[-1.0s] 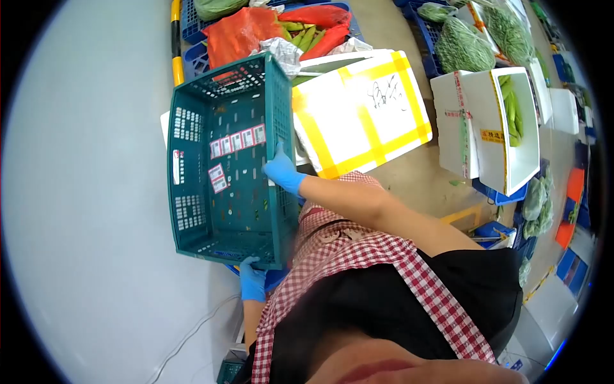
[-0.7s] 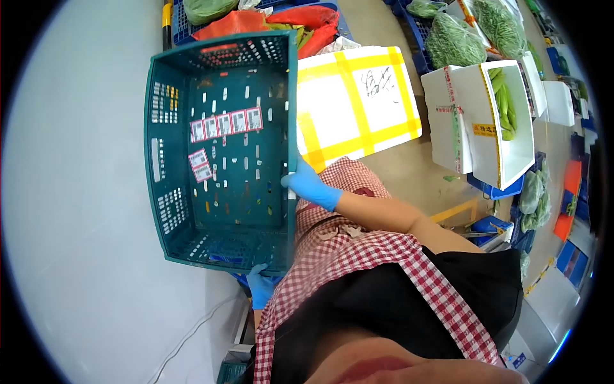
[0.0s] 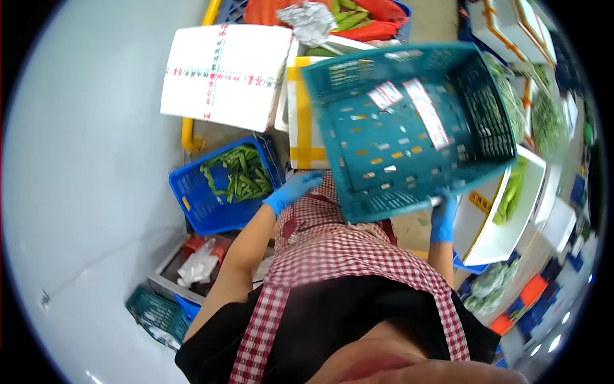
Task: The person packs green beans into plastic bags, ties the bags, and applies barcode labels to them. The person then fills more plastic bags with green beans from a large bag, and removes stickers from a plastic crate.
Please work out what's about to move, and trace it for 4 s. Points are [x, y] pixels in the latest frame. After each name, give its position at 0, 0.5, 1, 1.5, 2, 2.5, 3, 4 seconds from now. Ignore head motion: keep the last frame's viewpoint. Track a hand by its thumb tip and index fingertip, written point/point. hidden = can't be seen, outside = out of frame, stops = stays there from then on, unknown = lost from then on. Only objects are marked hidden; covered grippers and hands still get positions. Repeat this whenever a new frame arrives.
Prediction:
teal plastic crate: [405, 130] [418, 158] [421, 169] [418, 177] [414, 196] [409, 268] [398, 273] [376, 129]
white foam lid with yellow tape: [309, 115] [344, 100] [355, 83] [350, 86] [356, 89] [406, 121] [376, 92] [247, 107]
left hand: [318, 178]/[317, 169] [307, 137]/[302, 136] [311, 111]/[303, 107] [321, 127]/[312, 121] [319, 119]/[316, 116] [423, 193]/[412, 161] [390, 120]/[383, 109] [292, 172]/[307, 152]
right hand: [438, 189]/[443, 179] [441, 234]/[441, 225] [429, 256]/[431, 244] [424, 262]/[426, 251] [394, 282]/[400, 273] [360, 303]/[363, 294] [358, 313]/[362, 305] [445, 200]/[446, 184]

